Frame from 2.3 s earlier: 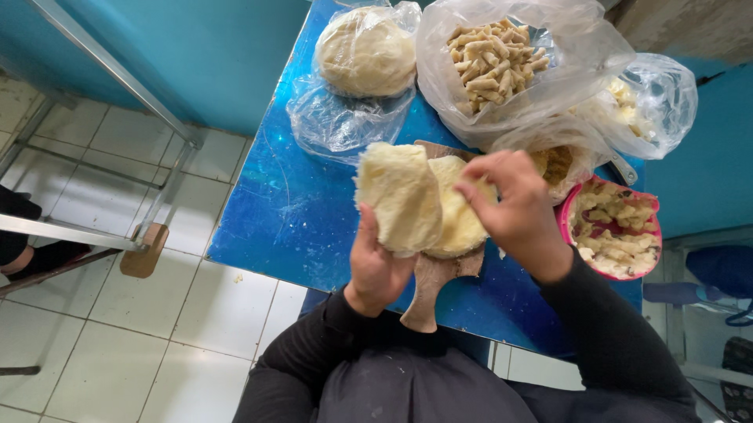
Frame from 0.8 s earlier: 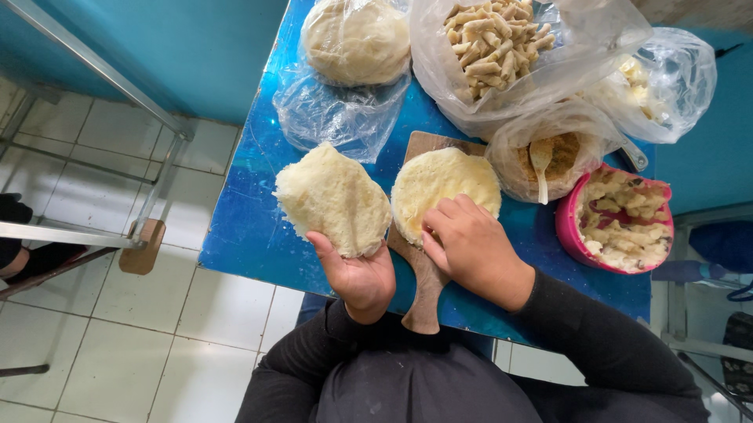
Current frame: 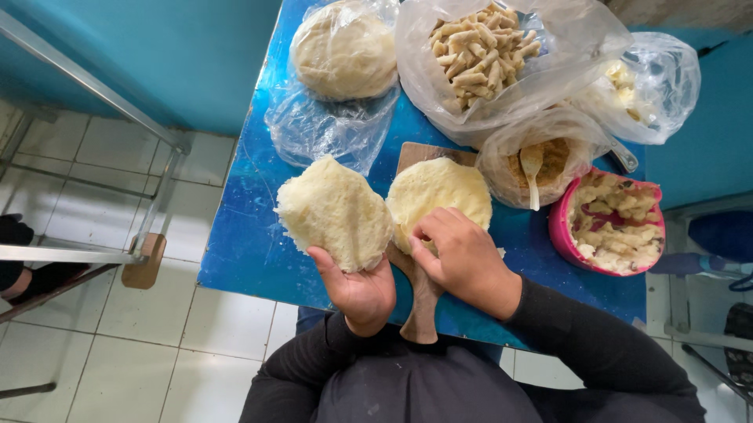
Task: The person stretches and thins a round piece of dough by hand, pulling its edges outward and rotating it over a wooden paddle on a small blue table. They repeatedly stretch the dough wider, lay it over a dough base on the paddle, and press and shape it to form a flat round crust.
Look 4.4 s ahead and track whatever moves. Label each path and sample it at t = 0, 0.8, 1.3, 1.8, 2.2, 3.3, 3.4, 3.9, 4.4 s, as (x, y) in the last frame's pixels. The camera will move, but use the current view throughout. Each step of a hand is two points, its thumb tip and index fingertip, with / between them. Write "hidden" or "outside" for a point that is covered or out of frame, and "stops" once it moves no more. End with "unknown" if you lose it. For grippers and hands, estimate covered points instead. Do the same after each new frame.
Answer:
thin round dough wrappers (small bunch): (335, 214) (401, 204) (413, 209) (409, 205) (413, 208) (403, 212) (403, 212) (412, 208) (429, 185)
left hand: (309, 253)/(324, 208) (345, 234)/(407, 195) (414, 244)/(416, 195) (406, 238)/(404, 193) (427, 257)/(412, 199) (419, 258)/(399, 202) (419, 256)/(398, 200) (426, 254)/(407, 197) (431, 222)/(439, 188)
right hand: (414, 244)/(421, 239) (413, 264)/(413, 248) (430, 239)/(430, 240) (430, 255)/(429, 250) (432, 246)/(430, 245) (431, 263)/(436, 238) (434, 261)/(436, 247) (436, 245)/(433, 230) (443, 223)/(444, 210)

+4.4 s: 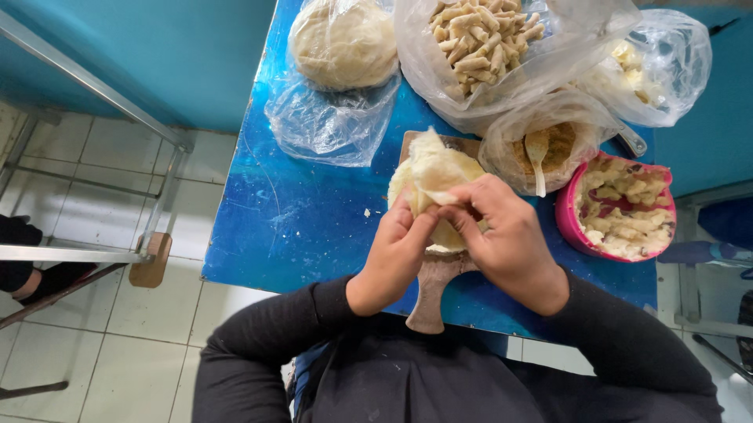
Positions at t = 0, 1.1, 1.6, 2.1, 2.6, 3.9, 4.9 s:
thin round dough wrappers (small bunch): (433, 174) (380, 169) (366, 131) (374, 134) (428, 153) (420, 181) (351, 147)
thin round dough wrapper: hidden (546, 128) (434, 212) (438, 197) (437, 219) (437, 219) hidden
left hand: (436, 211)/(443, 177) (344, 141)/(378, 137) (326, 109)/(366, 99) (322, 111)/(379, 107) (405, 193)/(427, 166) (393, 159)/(415, 147) (328, 121)/(347, 117)
right hand: (449, 212)/(449, 198) (619, 94)/(604, 113) (448, 178)/(445, 182) (451, 173)/(447, 133) (441, 175)/(439, 176) (467, 153)/(438, 156) (448, 194)/(441, 193)

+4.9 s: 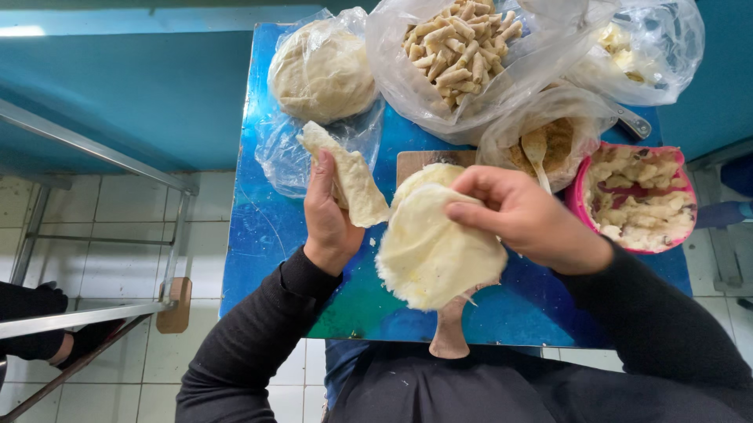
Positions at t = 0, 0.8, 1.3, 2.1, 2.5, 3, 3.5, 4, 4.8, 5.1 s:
thin round dough wrappers (small bunch): (348, 174) (370, 182) (432, 191) (423, 191) (423, 196) (433, 186) (443, 177) (446, 206) (435, 180) (424, 161)
thin round dough wrapper: (438, 247) (446, 218) (452, 251) stops
thin round dough wrapper: hidden hidden hidden hidden hidden hidden hidden hidden (495, 172) (506, 162)
left hand: (321, 153)/(339, 145) (354, 167)/(361, 145) (397, 197)/(425, 178) (416, 200)/(410, 189) (430, 220)/(417, 212) (442, 207)/(425, 206) (451, 182)/(451, 182) (451, 186)/(452, 186) (414, 155)/(423, 165) (395, 143)/(408, 144)
right hand: (454, 209)/(447, 208) (459, 196)/(461, 161) (424, 222)/(440, 197) (451, 182)/(439, 184) (438, 208)/(437, 197) (452, 192)/(453, 193) (450, 187)/(449, 176) (471, 173)/(462, 183) (526, 140)/(519, 154) (555, 128)/(547, 142)

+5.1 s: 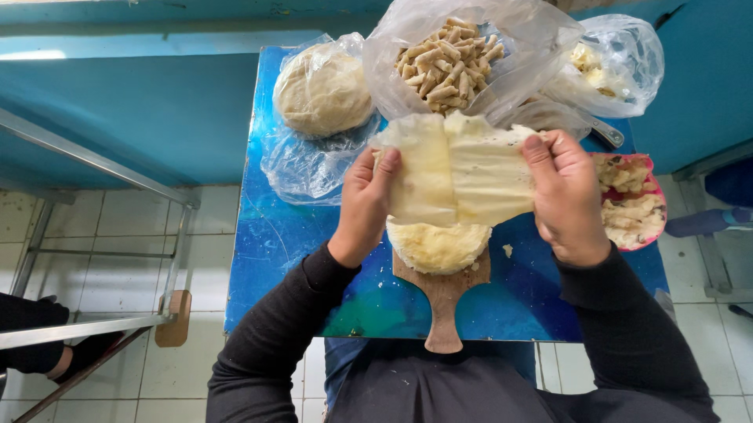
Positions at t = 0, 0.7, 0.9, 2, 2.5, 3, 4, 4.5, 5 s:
thin round dough wrappers (small bunch): (416, 170) (335, 163) (344, 170) (345, 154) (356, 156) (361, 159) (442, 215) (438, 213) (413, 240)
thin round dough wrapper: (492, 170) (537, 157) (479, 201) (431, 223) (433, 222) (435, 223) hidden hidden hidden
left hand: (389, 154)/(402, 155) (325, 112)/(333, 109) (342, 124)/(344, 113) (350, 130)/(342, 102) (356, 134)/(348, 106) (364, 138)/(359, 109) (427, 223)/(427, 169) (413, 228)/(417, 159) (320, 188)/(310, 161)
right hand: (534, 139)/(528, 152) (547, 126)/(541, 139) (493, 164)/(486, 165) (448, 205)/(446, 173) (454, 221)/(445, 163) (457, 220)/(456, 169) (455, 213)/(446, 188) (458, 214)/(452, 176) (450, 206)/(449, 165)

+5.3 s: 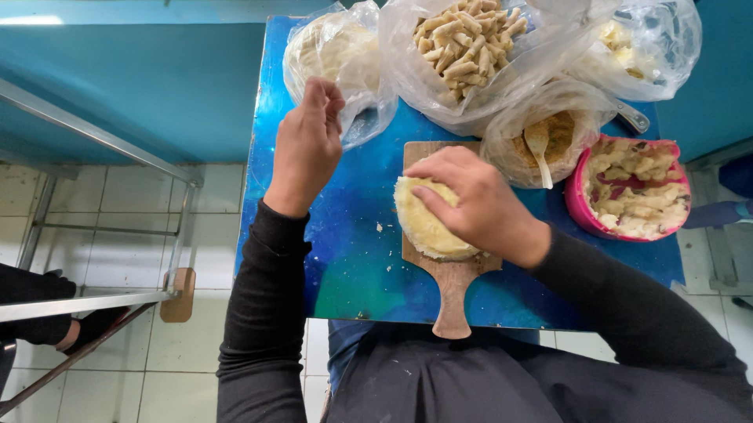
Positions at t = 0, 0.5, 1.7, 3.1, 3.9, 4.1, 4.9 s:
stack of round dough wrappers: hidden hidden (406, 185) (475, 196) (464, 167) (472, 154) (444, 156)
clear plastic bag of dough wrappers: (339, 73) (332, 79) (332, 98) stops
left hand: (332, 113)/(331, 100) (354, 107)/(351, 104) (243, 71)/(221, 52) (454, 195)/(462, 167) (444, 186)/(469, 170) (459, 215)/(476, 173) (415, 163)/(446, 152)
right hand: (417, 192)/(410, 173) (326, 104)/(321, 82) (430, 173)/(412, 160) (520, 150)/(510, 160) (474, 204)/(492, 148) (484, 180)/(476, 137) (473, 196)/(474, 170)

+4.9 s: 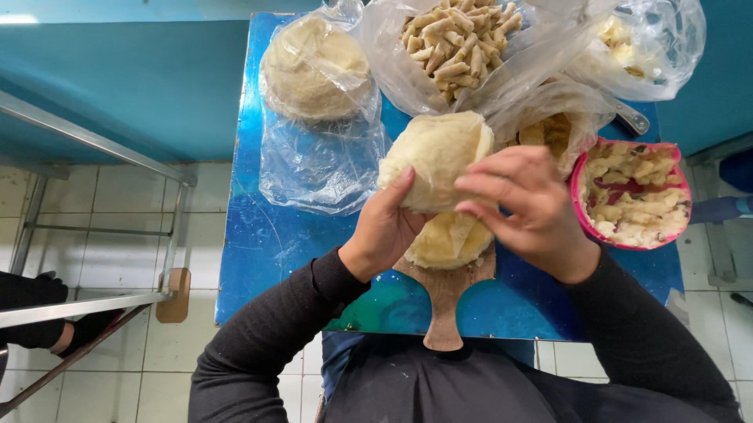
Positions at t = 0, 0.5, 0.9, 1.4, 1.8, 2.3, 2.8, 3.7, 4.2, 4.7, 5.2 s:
stack of round dough wrappers: (435, 160) (446, 189) (447, 197) (447, 198) (414, 148) (430, 156) (427, 151) (380, 108) (384, 115) (396, 127) (442, 168)
thin round dough wrapper: hidden hidden hidden (495, 158) (553, 134) (479, 227) (527, 247) (435, 216) (439, 209) stops
left hand: (405, 167)/(438, 155) (460, 220)/(465, 184) (454, 221)/(449, 172) (431, 188)/(446, 173) (361, 142)/(387, 120) (377, 140)/(414, 129) (376, 139)/(410, 127) (325, 108)/(359, 89) (330, 114)/(364, 94) (346, 120)/(384, 104) (399, 163)/(439, 154)
right hand: (465, 203)/(465, 177) (493, 173)/(496, 171) (478, 200)/(477, 196) (523, 143)/(518, 150) (613, 98)/(611, 110) (469, 242)/(468, 204) (534, 248)/(522, 214) (449, 183)/(436, 190) (460, 197)/(455, 164) (478, 190)/(480, 151) (439, 228)/(448, 210)

